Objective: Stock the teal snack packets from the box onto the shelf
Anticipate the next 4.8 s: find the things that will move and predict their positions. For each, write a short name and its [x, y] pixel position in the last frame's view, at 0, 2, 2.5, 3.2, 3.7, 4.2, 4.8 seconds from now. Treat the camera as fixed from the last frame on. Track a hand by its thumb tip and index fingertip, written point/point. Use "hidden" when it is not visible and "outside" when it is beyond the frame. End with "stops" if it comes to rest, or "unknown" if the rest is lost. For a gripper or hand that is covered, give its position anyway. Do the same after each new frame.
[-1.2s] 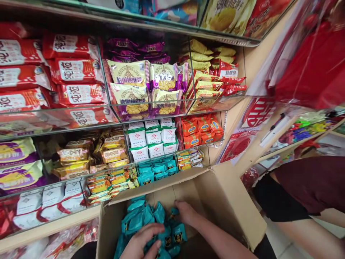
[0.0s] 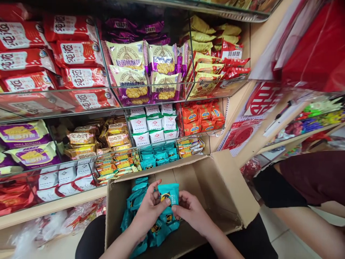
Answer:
teal snack packet: hidden [185, 199] [178, 209] [177, 203] [171, 199] stops
right hand: [173, 208]/[171, 202] [187, 215]/[184, 209] [181, 219]/[177, 208] [179, 209]/[180, 201] [177, 189]/[179, 196] [171, 203]/[173, 199] [171, 203]/[172, 196]

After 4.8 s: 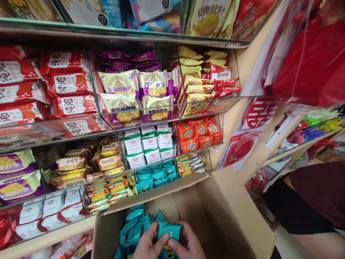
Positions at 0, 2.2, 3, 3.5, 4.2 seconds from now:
teal snack packet: hidden [169, 244] [169, 244] [167, 237] outside
right hand: [171, 240]/[172, 229] outside/[169, 258] outside [179, 235]/[178, 226] [180, 238]/[179, 252]

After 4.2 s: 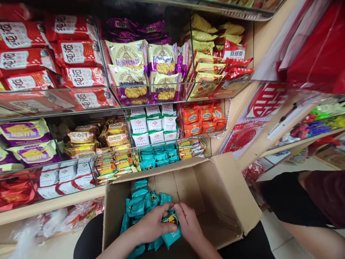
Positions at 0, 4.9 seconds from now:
right hand: [177, 204]/[175, 215] [167, 220]/[167, 204]

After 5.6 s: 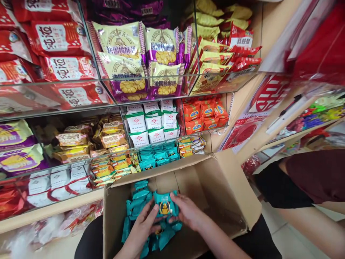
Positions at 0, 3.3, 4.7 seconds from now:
right hand: [171, 192]/[164, 202] [176, 205]/[175, 203] [182, 190]/[181, 199]

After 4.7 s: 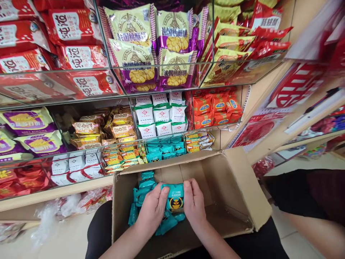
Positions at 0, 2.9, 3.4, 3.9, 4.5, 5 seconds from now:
teal snack packet: hidden [172, 201] [172, 201] [167, 204] [176, 207] [172, 202]
left hand: [169, 188]/[171, 194] [181, 130]/[180, 130] [154, 195]/[164, 188] [158, 220]/[158, 210] [176, 213]/[171, 192] [174, 205]/[172, 198]
right hand: [186, 182]/[184, 191] [181, 203]/[179, 203] [172, 231]/[171, 218] [160, 210]/[163, 211] [181, 198]/[180, 186] [178, 206]/[178, 196]

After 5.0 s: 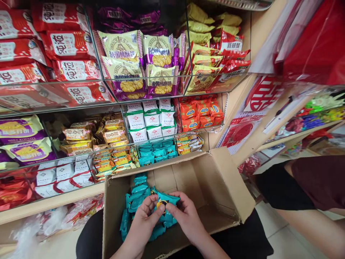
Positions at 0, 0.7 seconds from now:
left hand: [165, 205]/[163, 199] [165, 212]/[165, 209]
right hand: [168, 205]/[169, 196] [169, 215]/[168, 206]

